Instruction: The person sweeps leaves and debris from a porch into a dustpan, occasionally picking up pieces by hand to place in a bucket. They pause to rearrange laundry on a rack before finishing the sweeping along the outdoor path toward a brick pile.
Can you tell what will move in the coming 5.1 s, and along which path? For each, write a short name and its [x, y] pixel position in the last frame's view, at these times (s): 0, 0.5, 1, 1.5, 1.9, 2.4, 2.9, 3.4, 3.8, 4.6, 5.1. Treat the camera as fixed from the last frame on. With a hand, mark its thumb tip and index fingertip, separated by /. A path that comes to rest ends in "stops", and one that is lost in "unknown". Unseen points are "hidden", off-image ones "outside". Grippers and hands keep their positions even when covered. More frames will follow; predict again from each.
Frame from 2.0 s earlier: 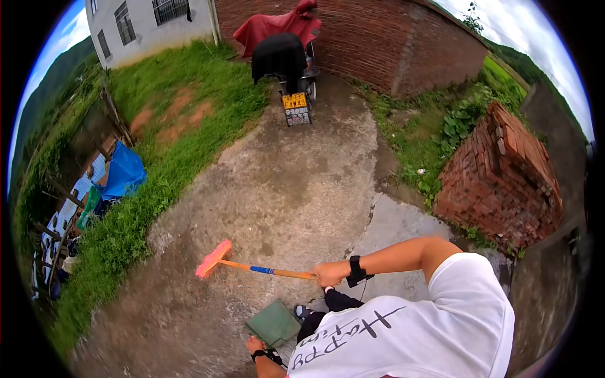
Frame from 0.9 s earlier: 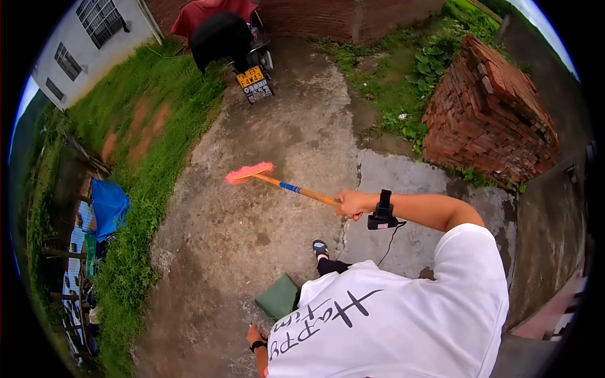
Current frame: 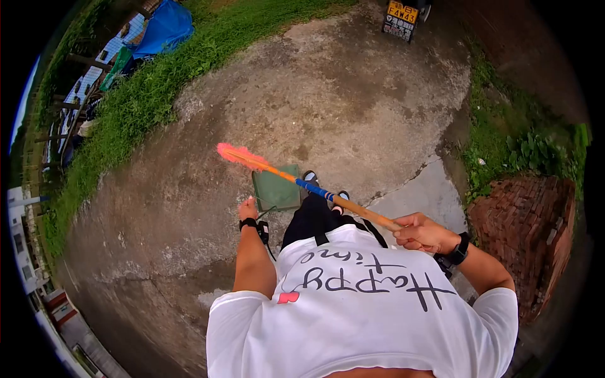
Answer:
pink broom with orange handle: [301, 182] [286, 116] [273, 166] [252, 63] [233, 79] [295, 31] [425, 57] [416, 68] [394, 27] [414, 62] [420, 58]
green dustpan: [277, 190] [268, 189] [267, 187] [259, 170] [245, 150] [253, 123] [287, 95] [322, 74] [335, 66] [341, 71] [354, 73]
left hand: [251, 197]/[255, 201] [251, 190]/[254, 193] [253, 189]/[256, 191] [237, 183]/[239, 187] [229, 164]/[232, 167] [230, 124]/[234, 129] [261, 82]/[259, 88] [302, 59]/[296, 65] [328, 52]/[320, 57] [343, 55]/[336, 57] [359, 63]/[352, 62]
right hand: [397, 237]/[390, 232] [349, 169]/[347, 159] [388, 186]/[379, 181] [322, 88]/[316, 83] [314, 77]/[311, 81] [356, 80]/[362, 85] [420, 110]/[425, 114] [400, 118]/[405, 121] [407, 83]/[410, 87] [383, 96]/[384, 98] [405, 119]/[404, 124]

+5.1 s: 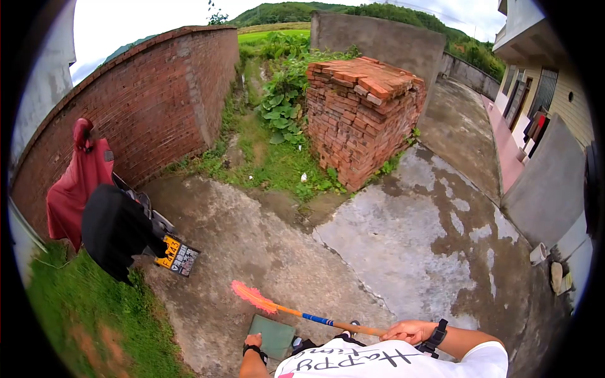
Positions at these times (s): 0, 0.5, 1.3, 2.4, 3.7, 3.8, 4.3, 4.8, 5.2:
pink broom with orange handle: [304, 316] [413, 258] [381, 261] [316, 247] [262, 185] [255, 183] [234, 181] [228, 141] [228, 133]
green dustpan: [271, 337] [304, 313] [331, 284] [288, 280] [257, 264] [251, 258] [240, 249] [231, 223] [218, 199]
left hand: [259, 333]/[257, 337] [285, 303]/[281, 306] [316, 272]/[311, 275] [283, 279]/[280, 284] [240, 268]/[244, 274] [239, 262]/[243, 268] [228, 256]/[232, 261] [209, 225]/[213, 230] [202, 202]/[205, 208]
right hand: [385, 335]/[394, 337] [430, 299]/[435, 299] [444, 297]/[443, 304] [383, 275]/[383, 276] [306, 189]/[310, 185] [297, 188]/[300, 183] [279, 159]/[283, 154] [262, 145]/[265, 144] [252, 139]/[255, 138]

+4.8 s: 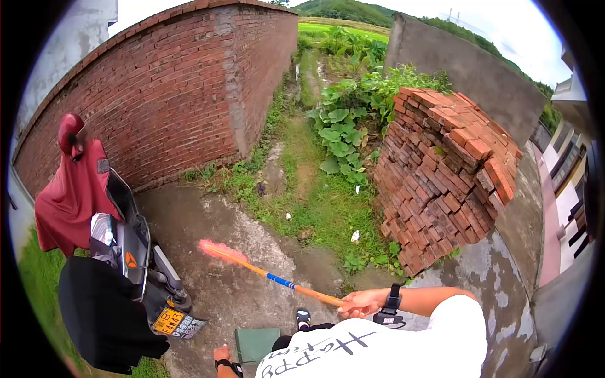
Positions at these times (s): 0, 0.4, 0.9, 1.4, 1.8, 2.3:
pink broom with orange handle: [268, 276] [269, 225] [233, 215] [217, 187] [225, 154] [215, 146]
green dustpan: [257, 345] [240, 302] [225, 270] [221, 262] [213, 235] [203, 204]
left hand: [225, 344]/[231, 350] [216, 306]/[219, 312] [210, 274]/[213, 279] [201, 258]/[204, 265] [186, 231]/[189, 237] [193, 206]/[193, 211]
right hand: [338, 311]/[345, 310] [316, 264]/[321, 263] [276, 241]/[279, 241] [262, 200]/[264, 199] [257, 174]/[258, 175] [234, 162]/[236, 161]

